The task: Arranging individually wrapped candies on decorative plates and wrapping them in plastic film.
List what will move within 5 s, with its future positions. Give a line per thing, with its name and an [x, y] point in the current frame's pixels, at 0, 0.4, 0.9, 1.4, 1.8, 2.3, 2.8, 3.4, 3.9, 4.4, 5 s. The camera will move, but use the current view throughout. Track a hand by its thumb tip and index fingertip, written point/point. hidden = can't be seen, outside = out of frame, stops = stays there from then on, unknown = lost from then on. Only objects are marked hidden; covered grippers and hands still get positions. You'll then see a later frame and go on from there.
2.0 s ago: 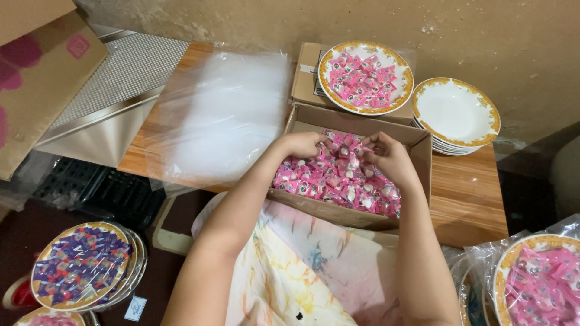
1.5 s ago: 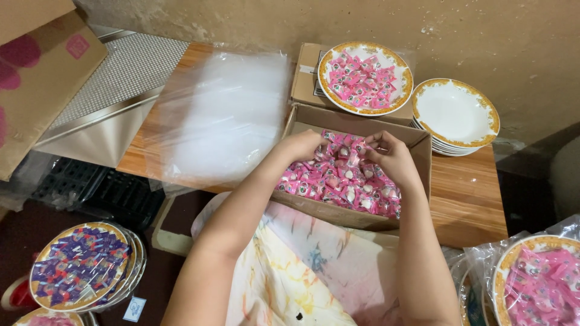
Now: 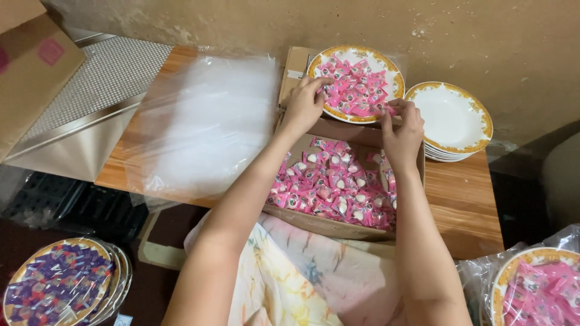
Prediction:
pink wrapped candy: hidden hidden hidden hidden hidden hidden [307, 156] [332, 136] [318, 81] [320, 80] hidden
pink wrapped candy: hidden hidden hidden hidden hidden hidden [350, 169] [353, 170] [352, 127] [371, 109] [370, 108]
left hand: [324, 95]/[335, 83] [336, 101]/[339, 89] [339, 102]/[337, 91] [341, 104]/[340, 92] [321, 142]/[325, 137] [304, 166]/[315, 147] [300, 161]/[309, 158] [323, 140]/[333, 135] [317, 90]/[322, 78] [316, 86]/[321, 78] [325, 88]/[331, 88]
right hand: [381, 113]/[391, 105] [379, 112]/[382, 104] [365, 115]/[369, 103] [364, 117]/[367, 103] [368, 138]/[374, 131] [336, 191]/[332, 169] [351, 181]/[347, 169] [356, 182]/[353, 170] [356, 138]/[354, 129] [368, 116]/[376, 105] [369, 116]/[374, 107]

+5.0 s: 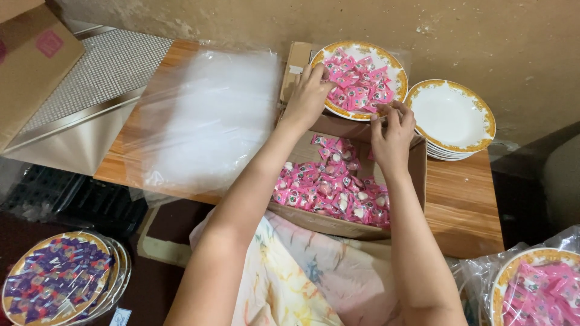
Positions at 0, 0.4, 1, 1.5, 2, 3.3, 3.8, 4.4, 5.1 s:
left hand: [329, 87]/[334, 88] [338, 89]/[356, 71] [341, 104]/[339, 95] [330, 87]/[332, 73] [346, 102]/[343, 78] [350, 103]/[344, 84] [341, 96]/[343, 85] [324, 176]/[317, 165] [317, 166]/[324, 163]
right hand: [373, 116]/[378, 107] [371, 117]/[378, 109] [370, 116]/[375, 106] [371, 117]/[376, 103] [363, 108]/[369, 96] [351, 88]/[359, 68] [370, 106]/[374, 87] [359, 188]/[364, 173] [344, 177]/[338, 166]

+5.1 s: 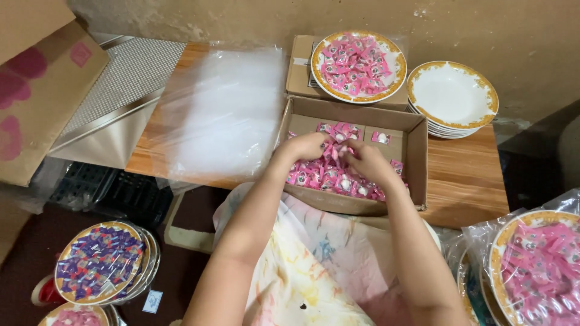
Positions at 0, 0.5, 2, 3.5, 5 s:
pink wrapped candy: [328, 148] [323, 136] hidden hidden hidden
pink wrapped candy: hidden hidden hidden [339, 107] [324, 71]
left hand: [320, 153]/[327, 150] [318, 142]/[324, 136] [326, 99]/[325, 99] [331, 112]/[333, 109] [323, 80]/[325, 75]
right hand: [346, 161]/[340, 152] [348, 147]/[343, 143] [377, 119]/[379, 110] [363, 126]/[362, 123] [376, 70]/[388, 50]

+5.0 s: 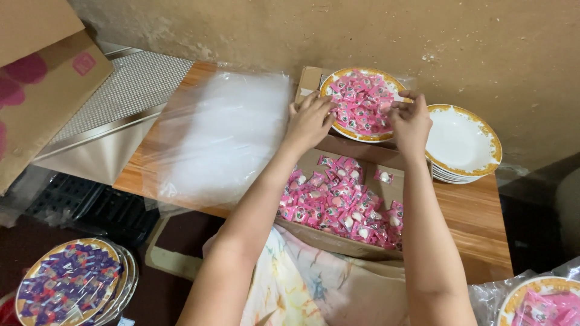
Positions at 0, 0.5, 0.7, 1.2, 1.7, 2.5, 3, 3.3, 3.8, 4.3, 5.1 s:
pink wrapped candy: hidden hidden hidden hidden hidden [340, 156] [325, 107] [332, 92] hidden hidden hidden
pink wrapped candy: hidden hidden hidden hidden hidden [374, 175] [406, 122] [401, 116] [394, 111] hidden hidden
left hand: [333, 114]/[335, 109] [333, 118]/[336, 106] [333, 120]/[338, 109] [325, 153]/[329, 150] [319, 190]/[320, 178] [333, 159]/[343, 156] [322, 118]/[326, 100] [330, 114]/[335, 97] [337, 117]/[337, 103] [334, 121]/[332, 108] [304, 199]/[310, 189]
right hand: [389, 112]/[403, 94] [383, 112]/[382, 111] [374, 120]/[374, 115] [381, 165]/[385, 160] [372, 192]/[374, 174] [381, 181]/[376, 174] [396, 146]/[415, 122] [382, 136]/[395, 116] [383, 124]/[391, 114] [397, 132]/[403, 123] [359, 215]/[355, 197]

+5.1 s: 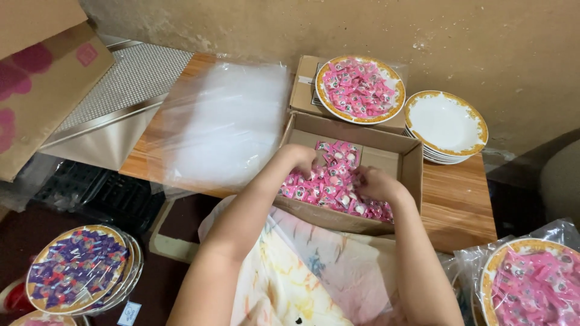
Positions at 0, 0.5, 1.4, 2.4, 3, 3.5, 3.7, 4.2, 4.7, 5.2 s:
pink wrapped candy: hidden [320, 152] [319, 98] [325, 91] hidden hidden hidden hidden hidden hidden
pink wrapped candy: hidden [362, 160] [383, 126] [390, 109] hidden hidden hidden hidden hidden hidden
pink wrapped candy: hidden hidden hidden hidden hidden [327, 153] [325, 147] [332, 133] [336, 85] hidden
pink wrapped candy: hidden hidden hidden hidden hidden [357, 158] [362, 152] [364, 137] [371, 95] hidden
left hand: [305, 181]/[310, 172] [313, 163]/[316, 157] [319, 104]/[321, 99] [319, 105]/[322, 98] [316, 171]/[323, 160] [321, 161]/[326, 156] [318, 159]/[329, 151] [325, 128]/[333, 124] [336, 91]/[341, 91] [336, 94]/[345, 82]
right hand: [358, 192]/[354, 176] [360, 174]/[355, 158] [385, 131]/[390, 124] [388, 124]/[390, 114] [355, 174]/[346, 153] [355, 170]/[353, 154] [360, 165]/[361, 151] [364, 141]/[367, 134] [370, 108]/[370, 95] [364, 102]/[374, 77]

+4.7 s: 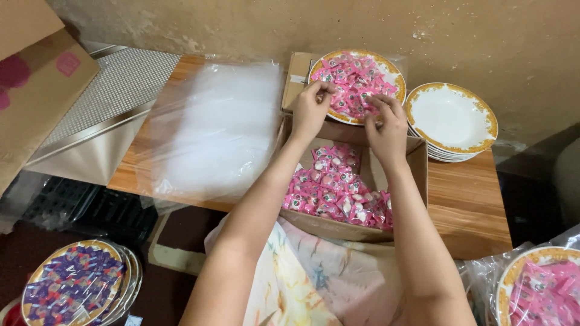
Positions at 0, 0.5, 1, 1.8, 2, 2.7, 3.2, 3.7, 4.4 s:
pink wrapped candy: hidden hidden hidden hidden [328, 158] [326, 117] [333, 98] hidden hidden
pink wrapped candy: hidden hidden hidden hidden [350, 167] [366, 145] [363, 109] hidden hidden
left hand: [330, 96]/[335, 96] [331, 97]/[340, 85] [327, 122]/[333, 122] [321, 173]/[332, 161] [321, 168]/[328, 157] [323, 127]/[325, 121] [330, 117]/[335, 100] [332, 114]/[332, 97] [322, 160]/[329, 149]
right hand: [368, 114]/[368, 99] [361, 106]/[371, 79] [384, 127]/[389, 114] [347, 187]/[342, 171] [353, 182]/[346, 169] [364, 155]/[367, 139] [354, 128]/[358, 105] [356, 124]/[367, 103] [372, 176]/[365, 168]

